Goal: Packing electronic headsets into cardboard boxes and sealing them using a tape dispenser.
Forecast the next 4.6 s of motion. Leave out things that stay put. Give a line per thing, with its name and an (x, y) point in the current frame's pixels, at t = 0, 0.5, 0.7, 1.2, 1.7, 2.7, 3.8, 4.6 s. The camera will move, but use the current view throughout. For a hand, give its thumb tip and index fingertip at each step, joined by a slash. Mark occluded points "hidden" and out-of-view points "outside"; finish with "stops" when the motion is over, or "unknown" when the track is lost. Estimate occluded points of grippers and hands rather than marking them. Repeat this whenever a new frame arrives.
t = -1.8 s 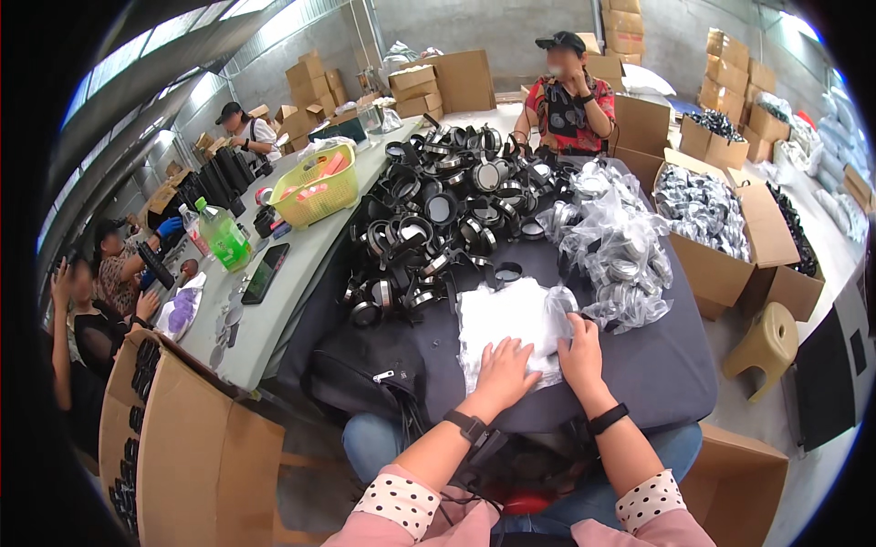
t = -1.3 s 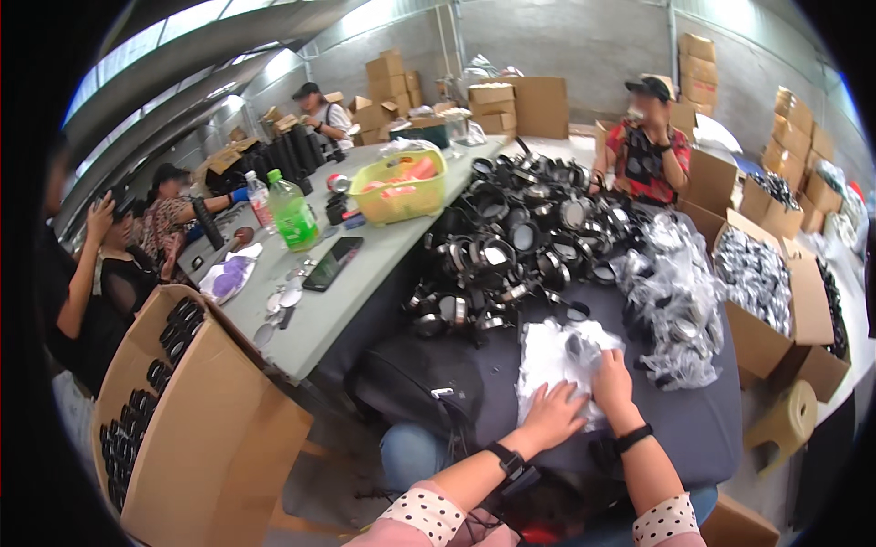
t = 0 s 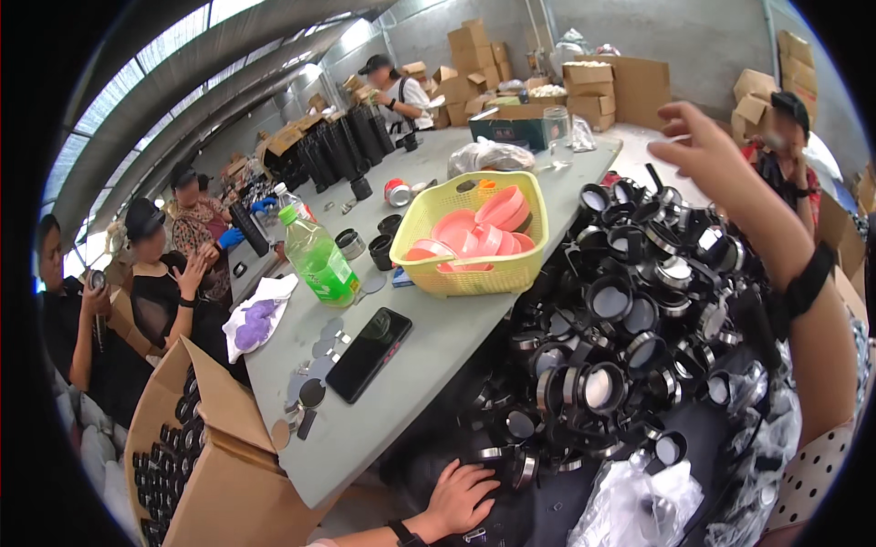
orange and blue tape dispenser: (476, 185) (476, 185) (475, 168) (481, 181) (475, 153) (468, 119) (607, 83) hidden
filled translucent plastic bag: (490, 159) (490, 159) (490, 159) (490, 159) (490, 159) (490, 159) (459, 167) (493, 147)
left hand: (492, 503)/(497, 484) (509, 510)/(509, 492) (513, 513)/(512, 495) (538, 533)/(536, 511) (535, 524)/(535, 504) (463, 213)/(434, 178) (477, 149)/(467, 148) outside
right hand: (651, 145)/(662, 115) (545, 157)/(549, 150) (513, 171)/(522, 169) (517, 188)/(531, 181) (526, 159)/(532, 160) (561, 130)/(554, 113) (676, 106)/(684, 99) unknown

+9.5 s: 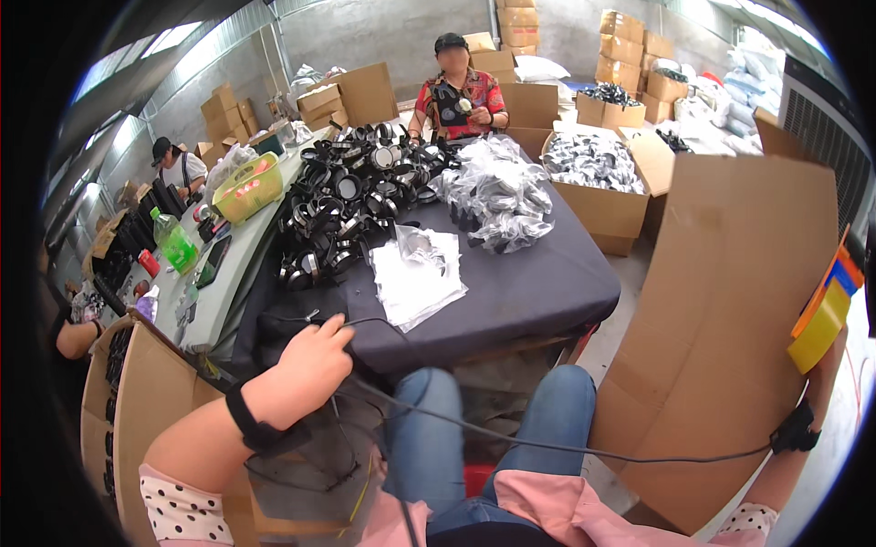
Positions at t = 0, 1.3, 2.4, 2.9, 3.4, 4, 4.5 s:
orange and blue tape dispenser: (825, 308) outside (696, 541) (730, 496) (748, 466) (667, 477) (640, 508)
large empty cardboard box: (719, 335) (735, 391) (744, 378) (743, 404) (680, 483) (700, 480) (687, 486)
left hand: (338, 371)/(342, 366) (578, 332)/(601, 351) (736, 322)/(703, 296) (634, 466)/(659, 435) (556, 479)/(564, 483) (636, 439)/(628, 422) (621, 438)/(619, 425)
right hand: (597, 321)/(603, 315) (682, 511)/(685, 507) (706, 528)/(705, 525) (745, 479)/(756, 471) (750, 476)/(754, 460) (667, 484)/(673, 489) (641, 509)/(652, 510)

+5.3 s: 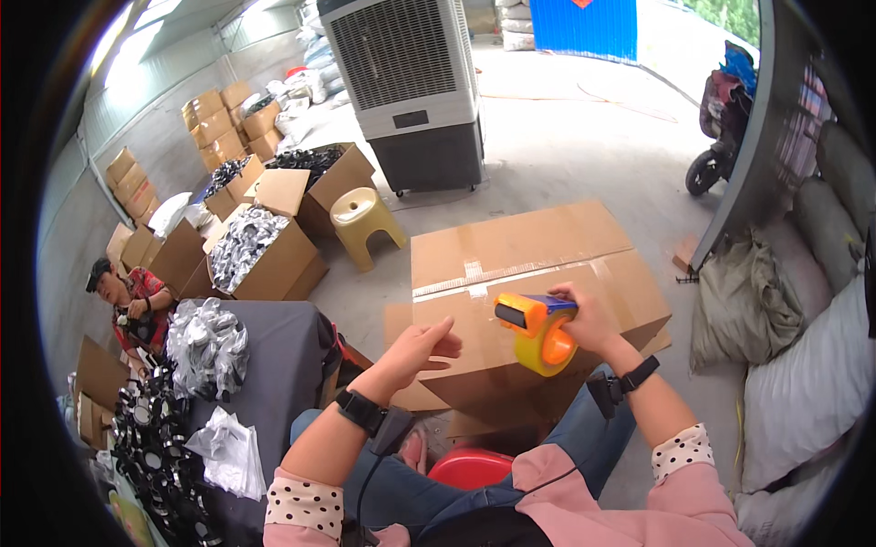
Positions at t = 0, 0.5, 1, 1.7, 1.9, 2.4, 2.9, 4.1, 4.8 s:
orange and blue tape dispenser: (539, 331) (507, 302) (429, 277) (489, 293) (490, 297) (500, 294) (659, 247) (683, 294) (703, 324)
large empty cardboard box: (534, 304) (534, 304) (534, 304) (534, 304) (534, 304) (533, 307) (537, 302) (553, 286) (553, 286)
left hand: (447, 319)/(456, 339) (450, 299)/(472, 311) (338, 321)/(349, 330) (428, 353)/(431, 363) (421, 360)/(399, 367) (431, 328)/(406, 322) (431, 324)/(403, 316) (494, 357)/(493, 319) (582, 351)/(584, 312)
right hand: (553, 323)/(551, 293) (536, 304)/(531, 261) (459, 275)/(428, 260) (516, 288)/(486, 279) (517, 293)/(489, 283) (522, 289)/(502, 284) (681, 244)/(662, 232) (703, 290)/(694, 273) (709, 328)/(712, 320)

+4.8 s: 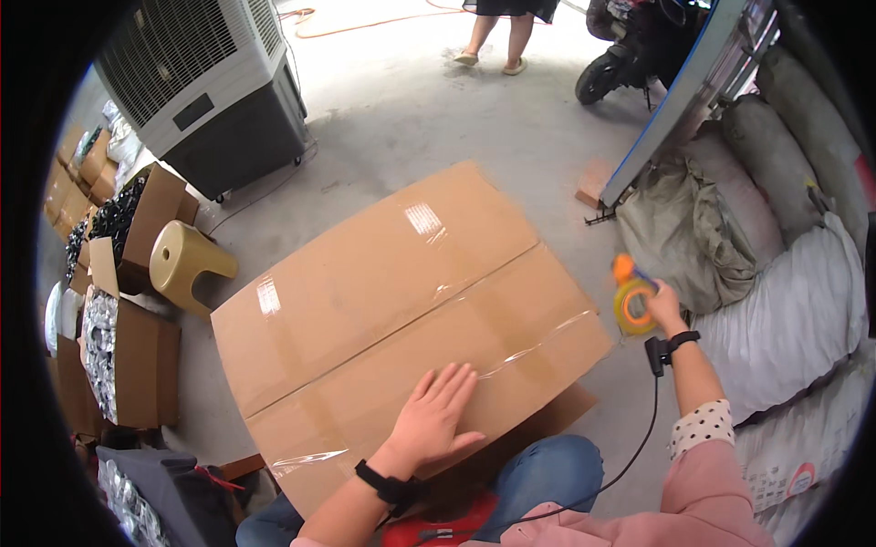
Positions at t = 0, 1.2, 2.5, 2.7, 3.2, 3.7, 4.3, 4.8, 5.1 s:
orange and blue tape dispenser: (634, 297) (569, 378) (230, 298) (254, 298) (261, 302) (498, 175) (558, 183) (537, 190) (558, 201)
large empty cardboard box: (411, 342) (387, 341) (403, 348) (403, 348) (403, 348) (406, 353) stops
left hand: (483, 437)/(469, 374) (272, 446)/(261, 444) (234, 370)/(242, 373) (272, 362)/(279, 364) (257, 331)/(249, 332) (238, 338)/(234, 345) (229, 343)/(227, 348) (226, 343)/(211, 345) (231, 345)/(210, 341)
right hand: (643, 301)/(645, 289) (586, 389)/(585, 332) (245, 279)/(210, 277) (271, 276)/(235, 279) (282, 279)/(253, 281) (533, 157)/(503, 137) (590, 173)/(573, 146) (564, 175)/(543, 159) (543, 222)/(539, 218)

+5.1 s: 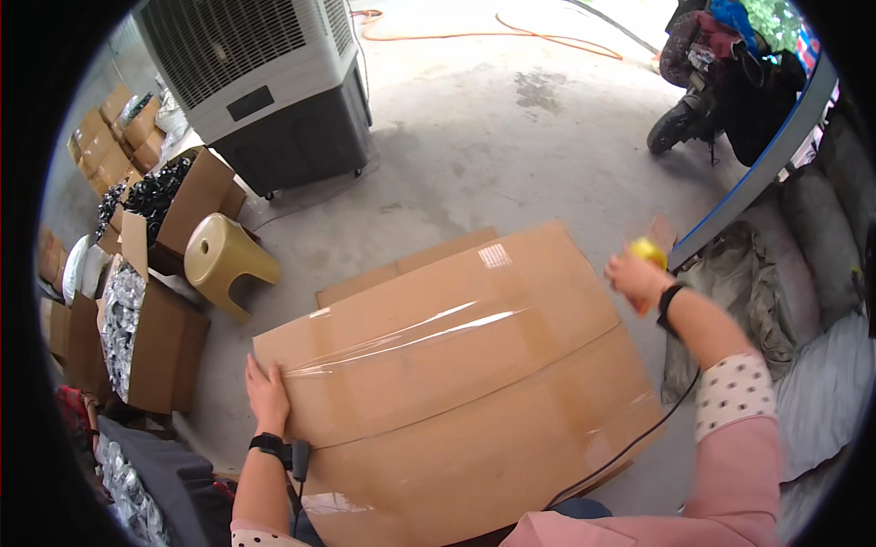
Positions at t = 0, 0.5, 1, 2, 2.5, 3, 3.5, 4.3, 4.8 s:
orange and blue tape dispenser: (645, 267) (667, 255) (586, 294) outside (579, 532) (515, 477) (368, 522) outside outside
black zippered bag with cables: hidden hidden hidden hidden hidden hidden outside (393, 543) outside
left hand: (278, 363)/(253, 352) (506, 372)/(488, 316) (298, 392)/(263, 372) (539, 510)/(555, 510) (514, 433)/(519, 456) (460, 424)/(472, 429) outside outside outside
right hand: (626, 286)/(622, 280) (665, 265)/(652, 262) (615, 299)/(605, 273) outside outside/(617, 534) (548, 505)/(554, 479) (421, 545)/(350, 528) outside outside

